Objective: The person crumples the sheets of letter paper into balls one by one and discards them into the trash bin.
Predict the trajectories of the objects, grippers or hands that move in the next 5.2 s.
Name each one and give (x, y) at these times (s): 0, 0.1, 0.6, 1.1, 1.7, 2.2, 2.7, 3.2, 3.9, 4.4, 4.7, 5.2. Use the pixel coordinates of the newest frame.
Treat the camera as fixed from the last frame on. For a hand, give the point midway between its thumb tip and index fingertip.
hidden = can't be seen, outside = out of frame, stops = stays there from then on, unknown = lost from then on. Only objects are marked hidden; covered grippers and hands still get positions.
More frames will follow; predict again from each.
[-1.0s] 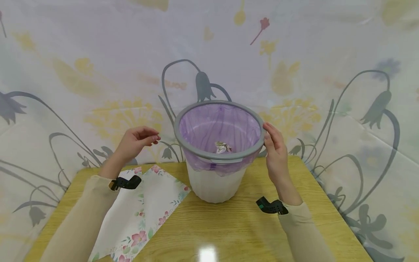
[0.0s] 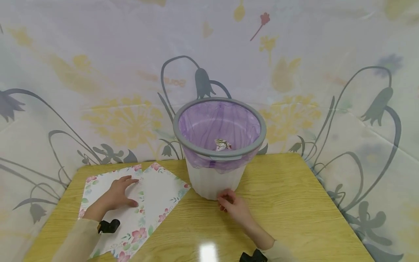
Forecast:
floral-bordered letter paper sheet: (115, 213) (119, 214) (133, 214) (137, 212) (143, 211) (152, 209) (159, 206) (160, 199) (159, 201) (161, 200) (165, 197) (166, 195)
left hand: (142, 192) (144, 193) (155, 191) (156, 188) (149, 182) (141, 175) (156, 188) (171, 210) (165, 216) (151, 221) (153, 218) (157, 221)
right hand: (220, 197) (213, 201) (184, 210) (172, 220) (178, 210) (194, 206) (192, 202) (189, 197) (190, 199) (194, 199) (192, 198) (179, 195)

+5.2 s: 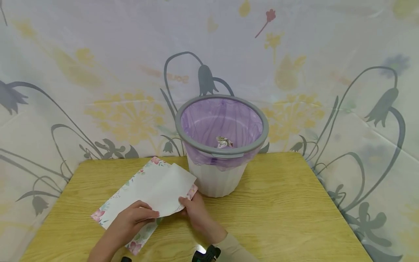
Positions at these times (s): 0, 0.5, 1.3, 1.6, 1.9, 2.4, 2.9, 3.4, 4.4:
floral-bordered letter paper sheet: (168, 191) (166, 192) (161, 189) (157, 187) (155, 188) (157, 192) (156, 194) (152, 200) (154, 183)
left hand: (158, 217) (157, 201) (150, 187) (145, 185) (150, 185) (151, 188) (153, 190) (153, 188) (156, 181)
right hand: (180, 192) (178, 197) (189, 190) (188, 189) (168, 193) (165, 193) (167, 192) (172, 191) (172, 189)

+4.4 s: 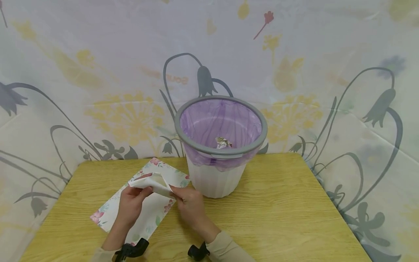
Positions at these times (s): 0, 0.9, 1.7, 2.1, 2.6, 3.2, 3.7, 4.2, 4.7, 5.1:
floral-bordered letter paper sheet: (154, 184) (158, 190) (164, 193) (170, 199) (166, 196) (164, 196) (166, 198) (170, 197) stops
left hand: (155, 181) (152, 180) (160, 189) (172, 199) (166, 191) (155, 188) (164, 195) (170, 196) (171, 200) (171, 201)
right hand: (171, 190) (168, 192) (176, 188) (179, 185) (175, 187) (171, 195) (175, 193) (180, 190) (179, 194) (179, 196)

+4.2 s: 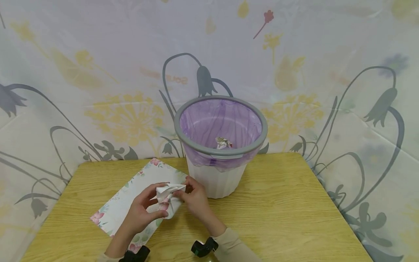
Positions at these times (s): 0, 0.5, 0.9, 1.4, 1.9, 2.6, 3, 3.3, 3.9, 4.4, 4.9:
floral-bordered letter paper sheet: (170, 198) (170, 200) (171, 199) (167, 199) (162, 195) (164, 195) (168, 193) (170, 193) (171, 194) (175, 191) (177, 191)
left hand: (170, 196) (171, 200) (171, 201) (166, 197) (158, 189) (162, 189) (166, 191) (167, 192) (173, 194) (175, 194) (178, 194)
right hand: (180, 191) (179, 195) (179, 196) (177, 197) (172, 193) (170, 194) (173, 191) (174, 190) (178, 188) stops

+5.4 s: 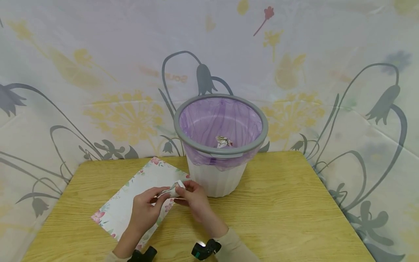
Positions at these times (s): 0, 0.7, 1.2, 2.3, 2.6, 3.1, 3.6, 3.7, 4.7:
left hand: (173, 191) (173, 192) (173, 192) (172, 184) (175, 188) (176, 196) (177, 200) (178, 200) (181, 193)

